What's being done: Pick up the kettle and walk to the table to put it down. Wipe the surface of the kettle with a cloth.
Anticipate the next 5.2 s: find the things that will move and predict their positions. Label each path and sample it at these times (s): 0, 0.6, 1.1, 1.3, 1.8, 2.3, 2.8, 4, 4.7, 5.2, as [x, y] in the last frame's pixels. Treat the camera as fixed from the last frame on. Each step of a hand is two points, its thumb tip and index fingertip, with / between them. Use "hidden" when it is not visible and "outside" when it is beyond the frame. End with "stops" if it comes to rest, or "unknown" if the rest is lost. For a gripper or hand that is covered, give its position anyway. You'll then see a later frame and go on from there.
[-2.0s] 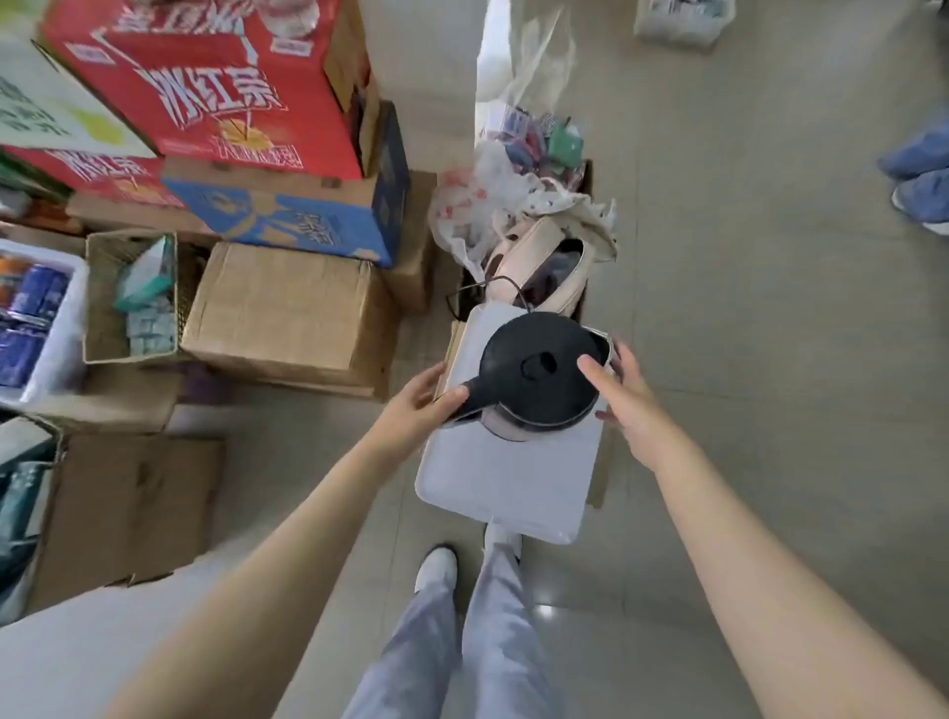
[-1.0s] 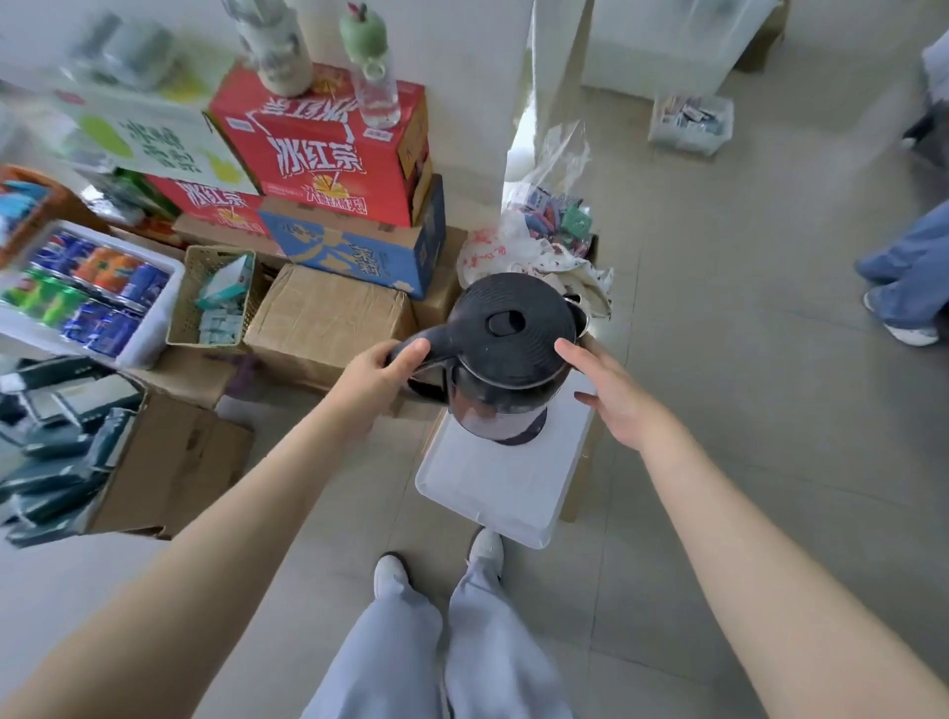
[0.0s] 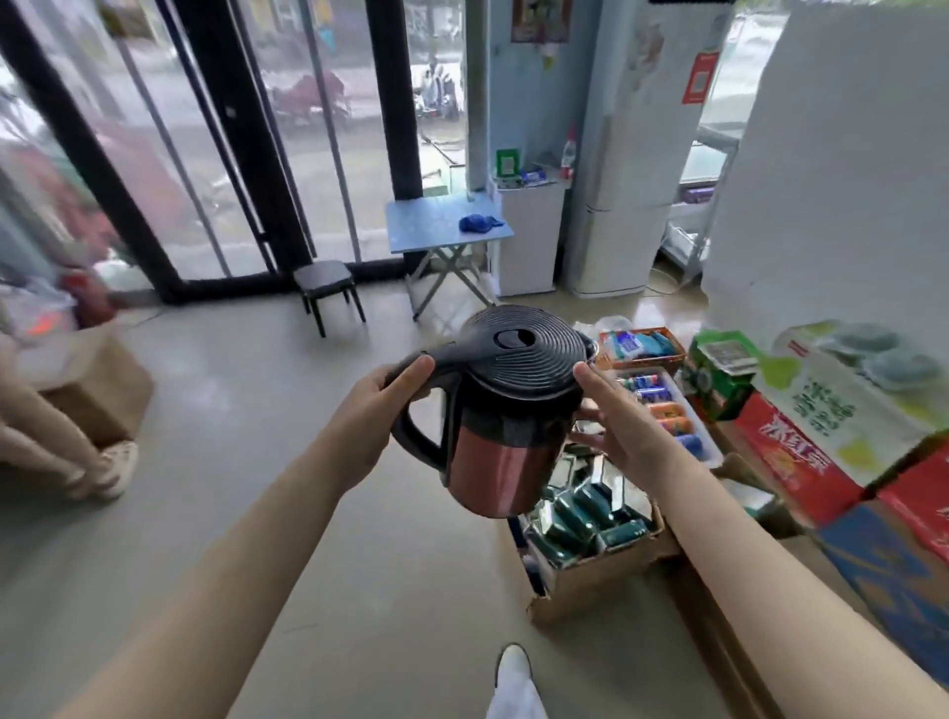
red and black electric kettle: [512, 415] [357, 231] [347, 168] [348, 151] [361, 131] [405, 127] [427, 145] [410, 188] stops
blue cloth: [479, 224] [479, 224] [479, 224] [479, 224] [479, 224] [479, 224] [479, 224] [479, 224] [479, 224] [454, 225]
left hand: [430, 363]/[445, 370] [302, 196]/[313, 219] [311, 142]/[320, 164] [319, 135]/[327, 146] [340, 112]/[346, 128] [390, 109]/[391, 131] [421, 139]/[418, 141] [409, 167]/[417, 175] stops
right hand: [569, 369]/[555, 360] [380, 192]/[379, 209] [363, 144]/[365, 154] [363, 132]/[363, 140] [374, 116]/[379, 126] [417, 118]/[421, 123] [435, 142]/[441, 146] [416, 177]/[420, 182] [453, 208]/[465, 210] [437, 217]/[439, 218]

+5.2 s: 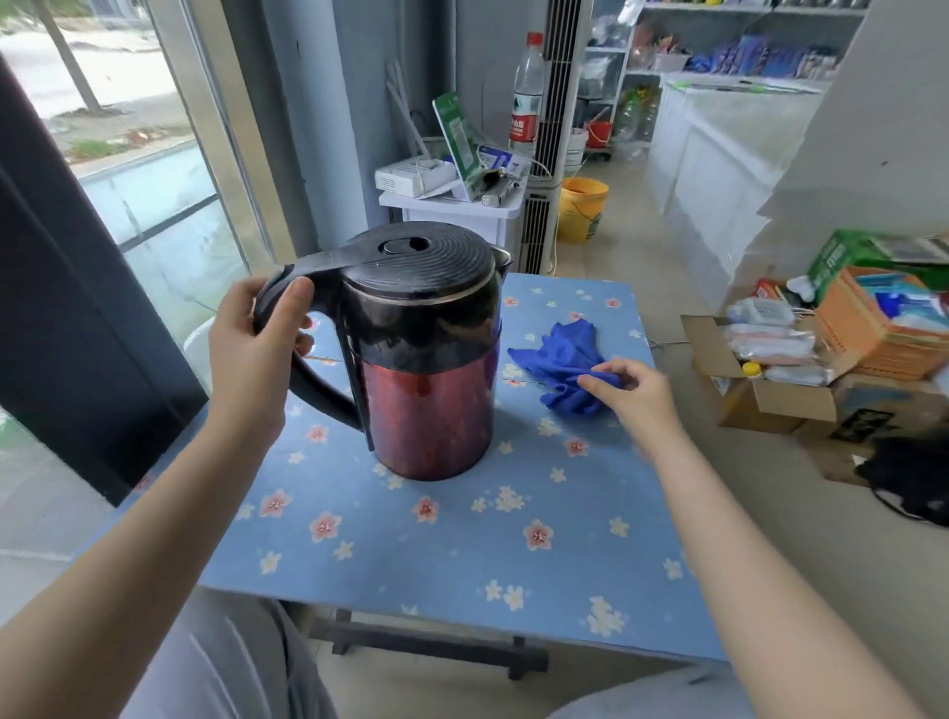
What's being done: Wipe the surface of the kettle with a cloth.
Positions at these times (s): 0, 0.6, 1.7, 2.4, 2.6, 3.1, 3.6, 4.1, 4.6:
red and black electric kettle: [424, 353] [403, 370] [362, 379] [375, 381] [376, 383] [372, 385] [361, 377] [372, 369] [382, 358]
blue cloth: [565, 365] [537, 472] [464, 359] [462, 422] [460, 421] [444, 425] [452, 395] [464, 392] [456, 371]
left hand: [301, 283]/[295, 287] [273, 285]/[289, 280] [299, 311]/[284, 338] [301, 312]/[272, 341] [298, 320]/[271, 346] [296, 323]/[272, 346] [266, 311]/[300, 316] [286, 296]/[297, 305] [290, 245]/[289, 290]
right hand: [578, 377]/[590, 374] [528, 502]/[518, 471] [377, 378]/[390, 349] [424, 426]/[453, 385] [427, 433]/[475, 393] [436, 419]/[476, 392] [424, 387]/[467, 351] [442, 387]/[471, 355] [453, 331]/[477, 302]

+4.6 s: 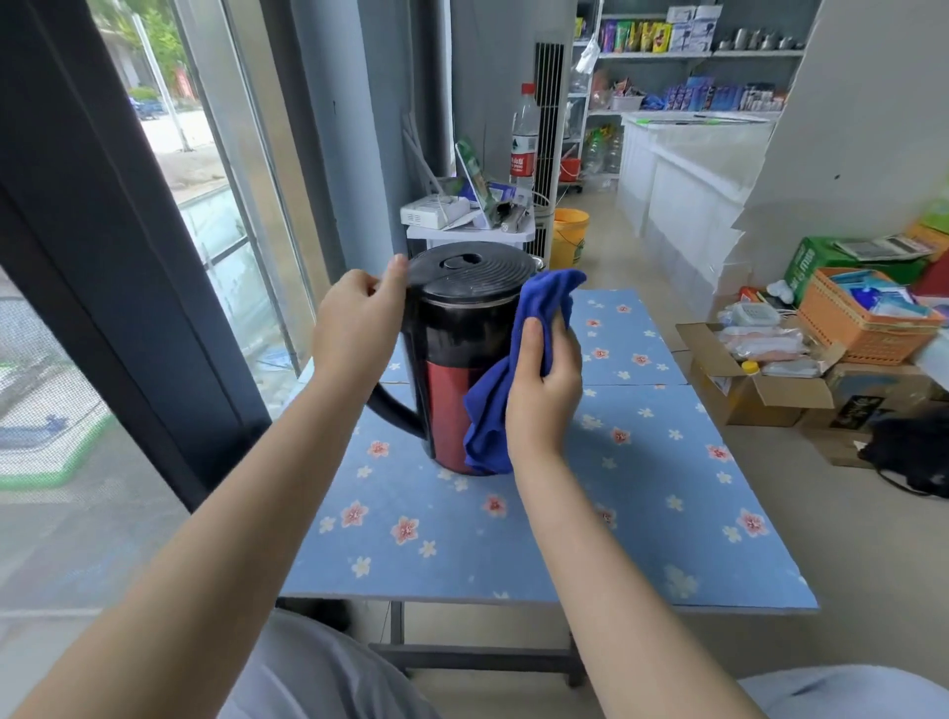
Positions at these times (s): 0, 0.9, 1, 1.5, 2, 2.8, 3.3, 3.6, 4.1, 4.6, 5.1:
red and black electric kettle: [469, 356] [482, 359] [484, 358] [488, 361] [468, 362] [452, 361] [448, 358] [451, 364] [445, 354] stops
blue cloth: [516, 371] [514, 444] [525, 413] [520, 446] [516, 394] [491, 439] [490, 429] [486, 428] [479, 452] [485, 416] [494, 384]
left hand: [391, 261]/[385, 302] [398, 258]/[389, 294] [408, 253]/[401, 289] [487, 256]/[466, 251] [474, 250]/[464, 244] [449, 282]/[467, 271] [439, 269]/[463, 266] [498, 285]/[457, 271] [465, 283]/[442, 275] [460, 291]/[445, 278] [458, 274]/[435, 269]
right hand: [535, 325]/[548, 301] [550, 397]/[547, 384] [560, 356]/[557, 340] [555, 393]/[541, 391] [557, 330]/[531, 331] [523, 370]/[520, 355] [522, 361]/[523, 347] [516, 373]/[517, 356] [509, 388]/[508, 378] [518, 340]/[503, 339] [518, 320]/[496, 339]

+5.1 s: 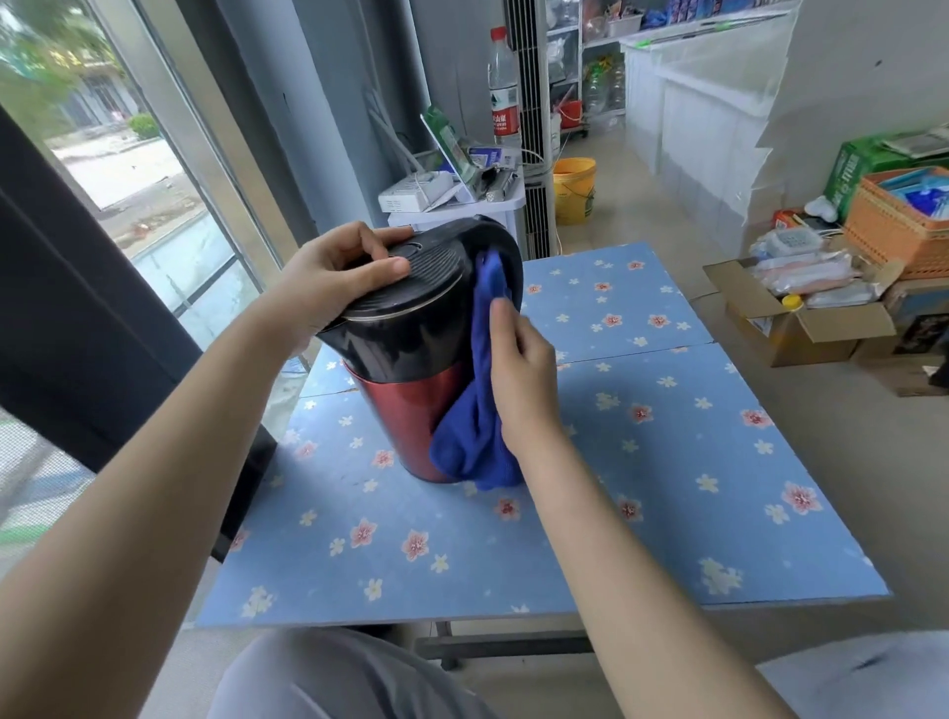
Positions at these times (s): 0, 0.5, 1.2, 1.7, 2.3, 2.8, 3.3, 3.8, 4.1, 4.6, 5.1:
red and black electric kettle: [415, 359] [411, 362] [401, 398] [432, 385] [425, 384] [426, 375] [408, 384] [410, 376] [410, 363] [401, 359] [395, 354]
blue cloth: [479, 385] [464, 391] [478, 401] [506, 409] [481, 398] [468, 344] [438, 362] [448, 380] [472, 402] [430, 396] [437, 359]
left hand: [411, 273]/[388, 270] [407, 259]/[414, 230] [391, 272]/[376, 261] [414, 303]/[388, 277] [387, 314]/[372, 287] [334, 283]/[336, 301] [333, 279]/[332, 303] [336, 274]/[331, 300] [336, 278]/[335, 304] [329, 280]/[335, 304] [328, 282]/[336, 303]
right hand: [497, 309]/[473, 336] [486, 339]/[485, 317] [494, 331]/[477, 324] [552, 334]/[563, 294] [492, 341]/[507, 289] [421, 341]/[407, 279] [407, 382]/[369, 345] [407, 384]/[373, 345] [440, 420]/[414, 392] [408, 362]/[427, 313] [437, 296]/[450, 248]

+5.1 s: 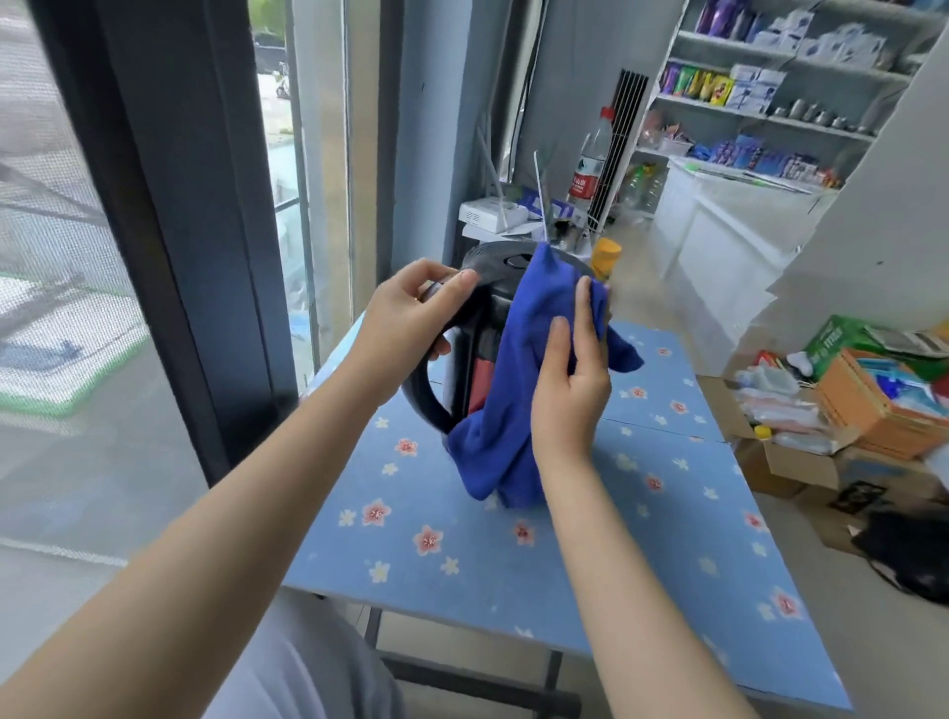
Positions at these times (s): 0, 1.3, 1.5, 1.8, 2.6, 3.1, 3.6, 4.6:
red and black electric kettle: [501, 356] [510, 367] [520, 373] [555, 369] [572, 369] [543, 380] [543, 381] [533, 376]
blue cloth: [534, 374] [561, 330] [564, 335] [612, 333] [635, 415] [641, 408] [576, 465] [569, 471]
left hand: [471, 270]/[465, 291] [439, 309]/[436, 347] [471, 344]/[473, 372] [582, 431]/[523, 317] [527, 330]/[532, 285] [561, 368]/[542, 293] [566, 363]/[538, 292] [563, 355]/[541, 285]
right hand: [560, 319]/[586, 282] [502, 270]/[475, 253] [512, 276]/[485, 265] [595, 273]/[561, 270] [635, 387]/[662, 338] [692, 375]/[715, 339] [594, 433]/[605, 411] [552, 418]/[567, 398]

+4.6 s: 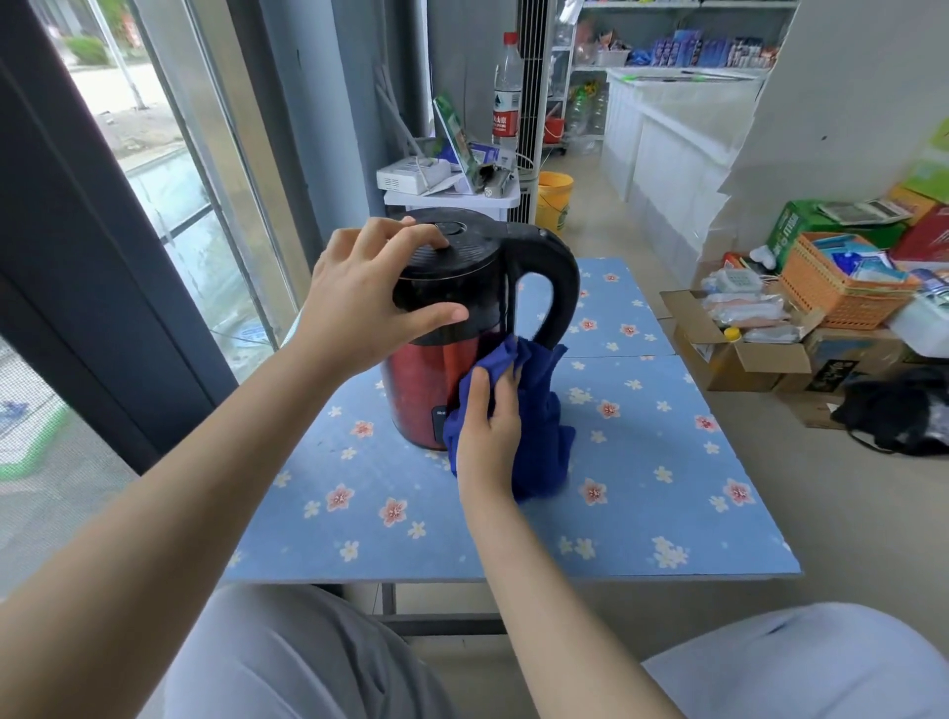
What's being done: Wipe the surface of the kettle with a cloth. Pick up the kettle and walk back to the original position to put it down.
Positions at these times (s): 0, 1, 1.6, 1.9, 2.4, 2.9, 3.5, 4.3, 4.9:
red and black electric kettle: [445, 334] [455, 318] [467, 313] [463, 315] [444, 325] [429, 329] [485, 65] outside outside
blue cloth: [516, 415] [590, 375] [586, 372] [594, 357] [595, 371] [595, 371] [595, 371] [595, 371] hidden
left hand: [464, 306]/[436, 240] [474, 293]/[438, 237] [489, 288]/[450, 235] [485, 290]/[446, 235] [464, 311]/[349, 229] [439, 387]/[390, 333] [491, 148]/[446, 116] outside outside
right hand: [482, 369]/[499, 346] [635, 318]/[636, 298] [588, 344]/[585, 341] [594, 348]/[593, 337] [549, 224]/[532, 216] [528, 228]/[517, 264] outside unknown

